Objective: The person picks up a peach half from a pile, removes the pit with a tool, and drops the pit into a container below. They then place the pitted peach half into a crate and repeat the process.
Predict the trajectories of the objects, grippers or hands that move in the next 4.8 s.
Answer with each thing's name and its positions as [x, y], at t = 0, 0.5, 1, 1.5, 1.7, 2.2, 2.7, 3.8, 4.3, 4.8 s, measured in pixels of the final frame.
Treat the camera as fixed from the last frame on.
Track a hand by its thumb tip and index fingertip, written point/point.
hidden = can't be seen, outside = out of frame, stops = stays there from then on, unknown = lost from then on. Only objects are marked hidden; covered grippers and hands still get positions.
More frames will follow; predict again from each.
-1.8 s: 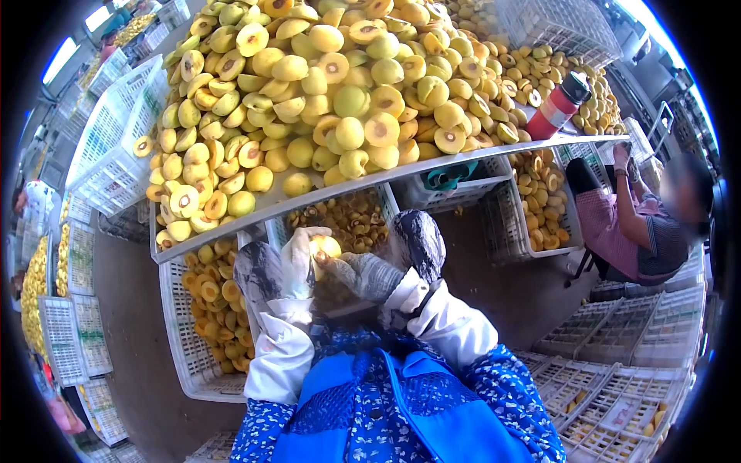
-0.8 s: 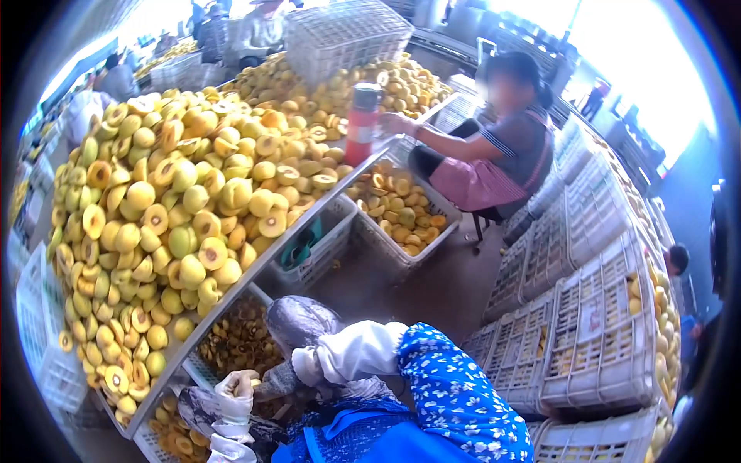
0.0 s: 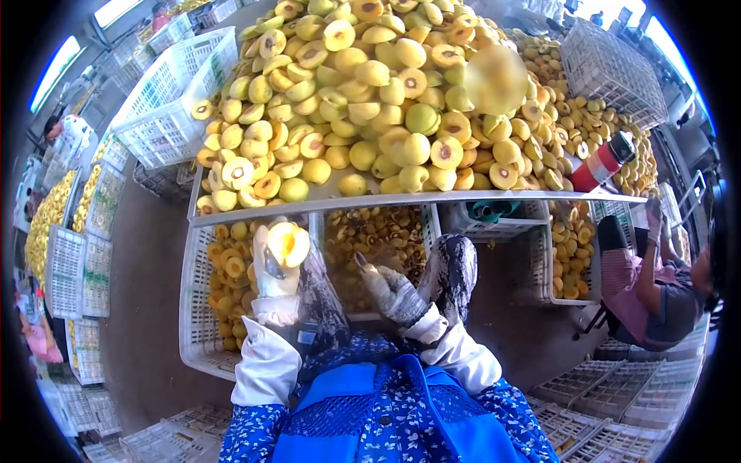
metal pitting tool: [361, 260] [365, 260] [368, 260] [383, 269] [394, 264] [382, 259] [369, 254] [380, 261] [375, 260] [363, 268]
yellow peach half: [416, 148] [416, 148] [416, 148] [417, 147] [383, 146] [370, 233] [363, 239] [374, 248] [375, 248] [378, 256]
left hand: [260, 231]/[282, 221] [381, 248]/[389, 243] [249, 237]/[224, 223] [426, 164]/[423, 129] [392, 149]/[377, 130] [373, 230]/[361, 210] [345, 226]/[364, 223] [353, 228]/[372, 230] [352, 228]/[370, 230] [362, 230]/[377, 243]
right hand: [364, 280]/[362, 276] [362, 245]/[356, 243] [355, 275]/[365, 270] [378, 278]/[379, 275] [386, 269]/[386, 263] [373, 238]/[371, 223] [373, 279]/[371, 260] [376, 279]/[377, 270] [374, 293]/[374, 264] [381, 271]/[369, 285]

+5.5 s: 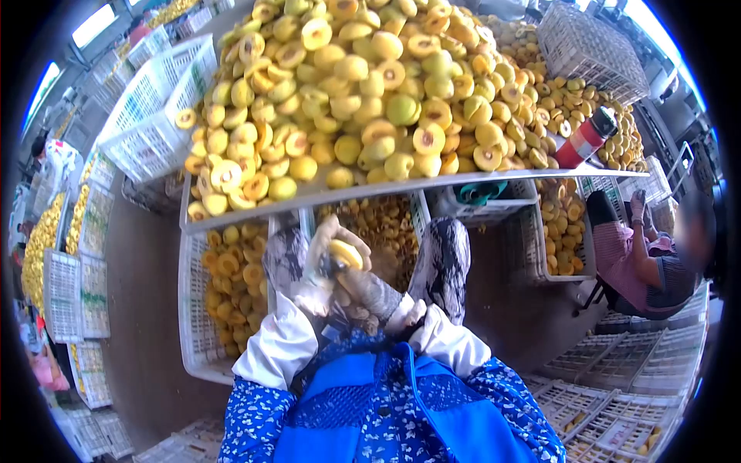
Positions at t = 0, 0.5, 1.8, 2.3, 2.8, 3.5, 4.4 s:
metal pitting tool: [339, 270] [363, 252] [372, 243] [337, 218] [347, 237] [390, 243] hidden
yellow peach half: [345, 253] [243, 250] hidden hidden hidden hidden hidden
yellow peach half: hidden hidden [294, 185] [323, 205] [338, 227] hidden hidden
left hand: [332, 221]/[358, 249] [210, 238]/[229, 234] [263, 172]/[300, 164] [296, 192]/[329, 199] [316, 203]/[340, 209] [254, 227]/[238, 218] [364, 217]/[369, 221]
right hand: [345, 269]/[343, 299] [360, 258]/[357, 271] [373, 246]/[367, 249] [341, 228]/[349, 228] [348, 242]/[345, 249] [393, 245]/[383, 260] [385, 262]/[391, 241]

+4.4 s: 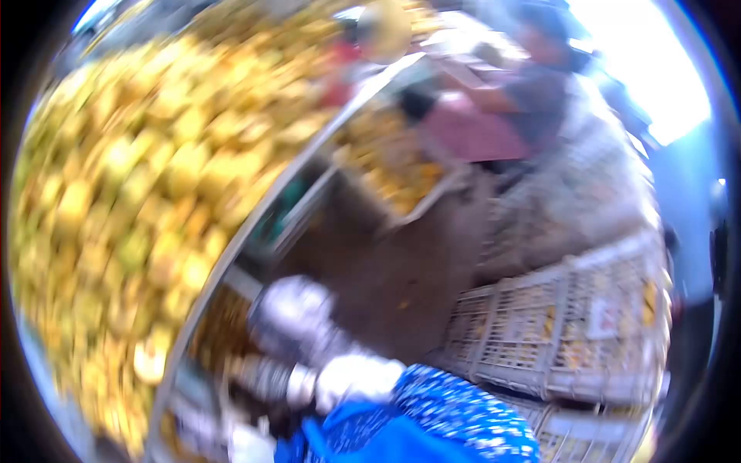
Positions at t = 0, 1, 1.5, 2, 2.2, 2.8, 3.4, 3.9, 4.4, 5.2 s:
metal pitting tool: hidden [234, 406] [234, 426] [231, 396] [233, 408] [211, 381] [218, 388] [224, 395] [216, 390] [238, 406]
yellow peach half: hidden [221, 403] [227, 412] [186, 448] hidden hidden hidden hidden hidden hidden
yellow peach half: [150, 359] [150, 359] [150, 359] [150, 359] [150, 359] [144, 375] [193, 388] [183, 387] [200, 392] [228, 391]
left hand: [203, 354]/[212, 345] [195, 406]/[209, 391] [204, 407]/[221, 403] [160, 456]/[170, 439] [143, 437]/[130, 441] [143, 373]/[130, 364] [192, 397]/[181, 386] [176, 389]/[175, 379] [190, 401]/[176, 388] [205, 388]/[214, 376]
right hand: [246, 388]/[232, 369] [255, 417]/[238, 406] [245, 438]/[253, 433] [240, 397]/[243, 408] [236, 402]/[253, 418] [208, 400]/[203, 389] [194, 388]/[189, 379] [229, 410]/[216, 405] [229, 401]/[217, 392] [240, 406]/[255, 416]

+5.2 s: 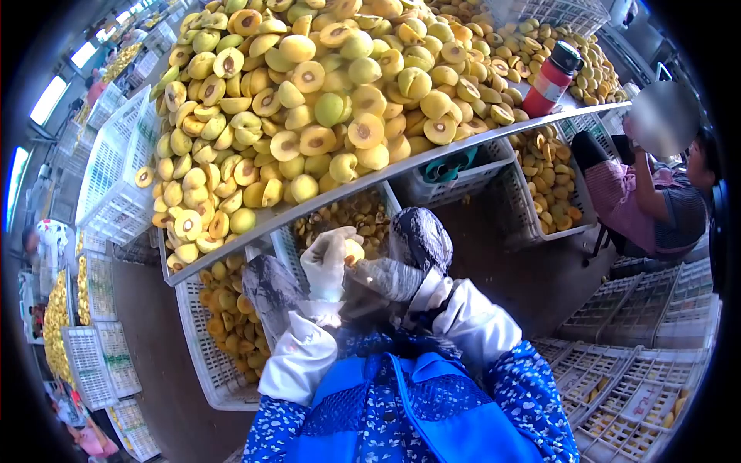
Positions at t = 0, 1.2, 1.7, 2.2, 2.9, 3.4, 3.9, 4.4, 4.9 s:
metal pitting tool: [351, 269] [329, 218] [349, 221] [346, 266] [346, 272] [345, 273] [304, 298] [346, 275] [350, 259]
yellow peach half: [272, 193] [322, 243] [334, 255] [337, 256] [339, 258] [347, 258] [315, 274] hidden hidden
left hand: [338, 233]/[350, 232] [313, 260]/[326, 228] [303, 253]/[324, 242] [309, 251]/[327, 237] [302, 240]/[334, 244] [312, 234]/[347, 247] [262, 246]/[308, 271] [199, 259]/[195, 262] [307, 189]/[290, 170]
right hand: [355, 268]/[355, 288] [332, 227]/[321, 234] [345, 246]/[351, 228] [350, 274]/[360, 269] [345, 306]/[344, 278] [342, 280]/[340, 295] [318, 296]/[321, 322] [335, 258]/[330, 280] [346, 248]/[350, 273]

